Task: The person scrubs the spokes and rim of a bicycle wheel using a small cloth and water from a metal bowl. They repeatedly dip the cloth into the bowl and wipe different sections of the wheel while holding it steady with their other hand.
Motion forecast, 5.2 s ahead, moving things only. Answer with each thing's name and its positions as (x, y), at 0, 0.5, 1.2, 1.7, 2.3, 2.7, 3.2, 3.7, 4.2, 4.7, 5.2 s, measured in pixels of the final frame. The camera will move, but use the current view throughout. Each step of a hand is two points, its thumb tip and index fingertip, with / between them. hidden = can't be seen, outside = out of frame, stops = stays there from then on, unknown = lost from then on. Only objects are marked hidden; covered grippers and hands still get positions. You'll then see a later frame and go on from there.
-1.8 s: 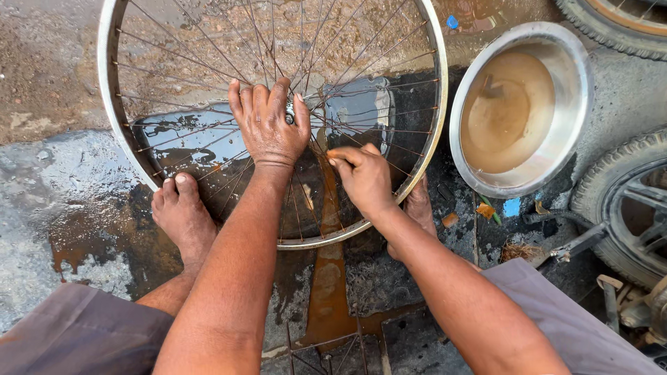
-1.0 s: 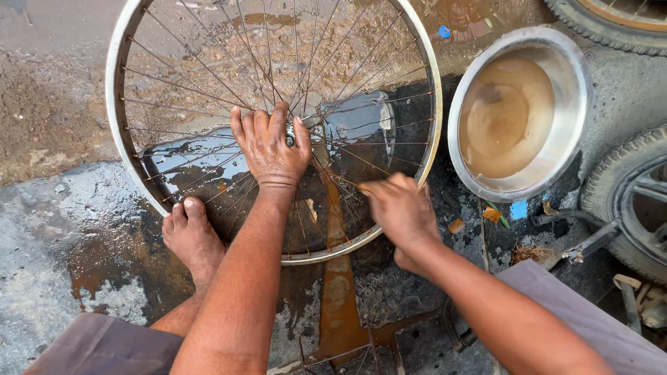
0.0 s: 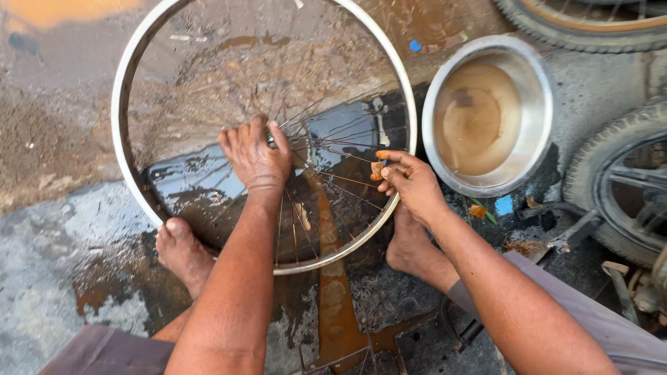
small orange-brown scrubbing cloth: (377, 170) (412, 138) (330, 131) (380, 130) (397, 108) (396, 116) (484, 121) (418, 132) (381, 118) (385, 127) (371, 128)
left hand: (274, 124)/(263, 118) (295, 155)/(244, 142) (294, 150)/(250, 141) stops
right hand: (385, 171)/(378, 158) (415, 138)/(413, 132) (337, 136)/(331, 130) (382, 132)/(378, 124) (404, 113)/(398, 106) (401, 119)/(392, 111) (484, 130)/(488, 122) (433, 121)/(434, 115) (395, 135)/(385, 117) (389, 131)/(386, 124) (378, 133)/(372, 127)

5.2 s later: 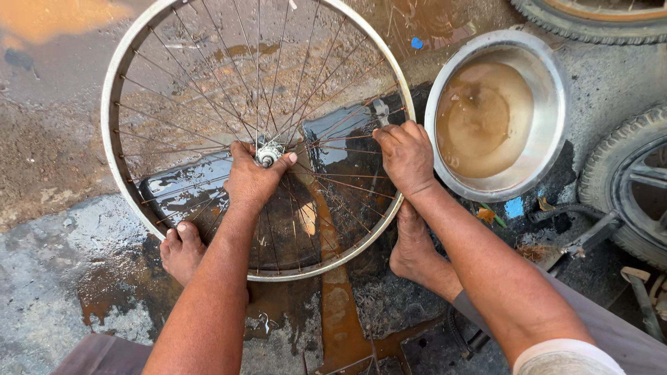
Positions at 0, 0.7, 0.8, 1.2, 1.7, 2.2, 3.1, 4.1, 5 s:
small orange-brown scrubbing cloth: (375, 134) (361, 138) (395, 132) (360, 138) (321, 142) (321, 143) (374, 101) (387, 104) (377, 97)
right hand: (382, 140)/(376, 134) (370, 144)/(363, 136) (397, 139)/(388, 133) (367, 143)/(362, 137) (334, 149)/(326, 142) (336, 148)/(330, 141) (382, 104)/(375, 97) (390, 103)/(391, 83) (387, 98)/(380, 95)

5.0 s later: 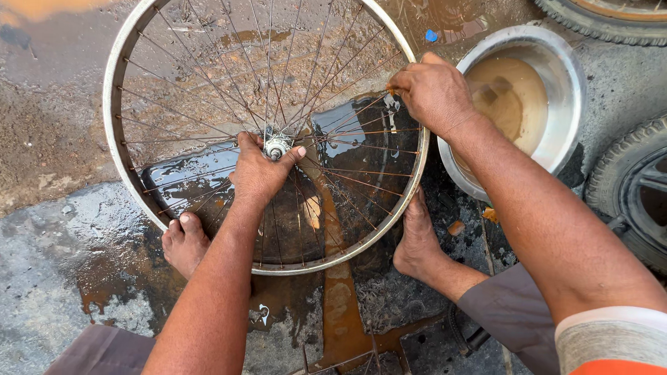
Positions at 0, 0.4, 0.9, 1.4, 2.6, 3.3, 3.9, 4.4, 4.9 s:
silver spoked bicycle wheel without tire: (270, 133) (272, 133) (275, 131) (275, 134) (276, 141) (274, 143) (275, 148) (278, 141) (288, 140)
small orange-brown scrubbing cloth: (392, 90) (332, 127) (365, 105) (398, 89) (371, 113) (402, 96) (411, 92) (507, 145) (474, 120)
left hand: (304, 152)/(258, 141) (306, 150)/(258, 138) (307, 152)/(261, 141) (307, 153)/(257, 140) (308, 160)/(260, 148) (306, 162)/(258, 148) (306, 161)/(250, 141) (407, 192)/(414, 143) (362, 187)/(359, 138)
right hand: (402, 91)/(394, 88) (349, 135)/(338, 130) (383, 109)/(366, 102) (400, 108)/(388, 101) (384, 125)/(370, 116) (416, 106)/(405, 97) (420, 106)/(410, 100) (518, 136)/(512, 136) (480, 122)/(472, 118)

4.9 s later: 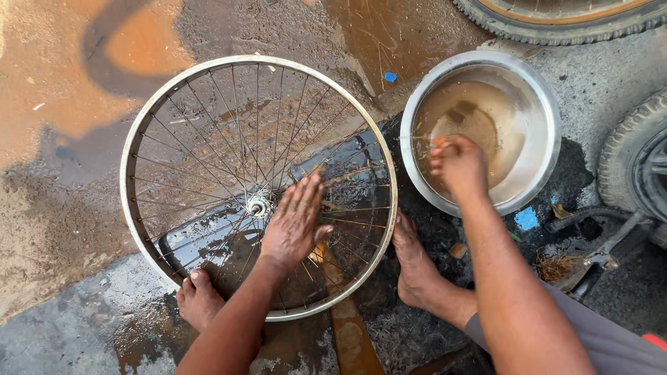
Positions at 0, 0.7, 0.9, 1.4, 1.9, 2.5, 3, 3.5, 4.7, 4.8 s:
small orange-brown scrubbing cloth: (438, 146) (444, 143) (484, 157) (446, 149) (431, 153) (409, 147) (357, 166) (306, 192) (323, 179) (362, 161)
left hand: (333, 226)/(322, 183) (348, 201)/(335, 160) (320, 238)/(298, 200) (353, 208)/(344, 168) (289, 216)/(252, 181) (281, 190)/(251, 188) (271, 188)/(250, 194) stops
right hand: (444, 146)/(436, 144) (452, 139)/(443, 138) (491, 149)/(483, 149) (455, 147)/(444, 144) (430, 156)/(429, 150) (411, 151)/(409, 146) (369, 175)/(357, 166) (321, 194)/(308, 191) (339, 186)/(325, 178) (370, 169)/(357, 160)

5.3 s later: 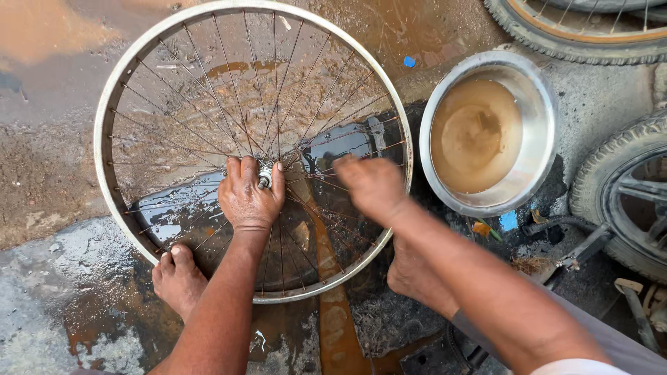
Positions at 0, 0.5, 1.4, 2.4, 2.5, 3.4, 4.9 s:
small orange-brown scrubbing cloth: (339, 164) (337, 161) (384, 182) (369, 180) (320, 175) (342, 179) (376, 198)
right hand: (353, 174)/(338, 163) (352, 170)/(337, 159) (392, 192)/(385, 180) (375, 185)/(366, 177) (342, 183)/(331, 175) (351, 188)/(344, 178) (379, 205)/(376, 198)

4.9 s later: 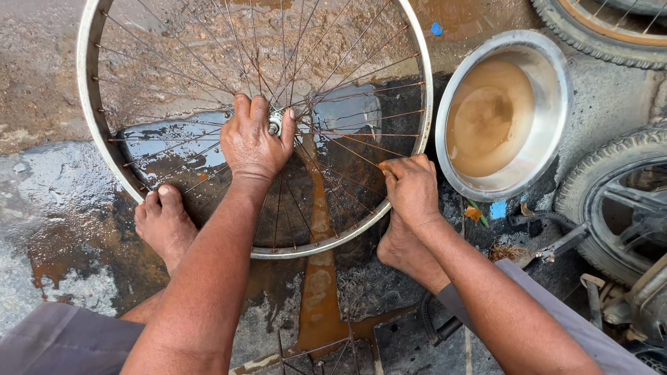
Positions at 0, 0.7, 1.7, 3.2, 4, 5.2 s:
small orange-brown scrubbing cloth: (384, 167) (383, 171) (327, 134) (341, 148) (354, 153) (395, 144)
left hand: (290, 112)/(264, 113) (290, 112)/(264, 113) (291, 112)/(265, 113) (294, 112)/(268, 115) (294, 116)/(269, 118) (299, 135)/(246, 119)
right hand: (385, 174)/(383, 166) (384, 177)/(385, 168) (336, 150)/(327, 135) (351, 159)/(344, 149) (367, 168)/(358, 153) (404, 150)/(396, 144)

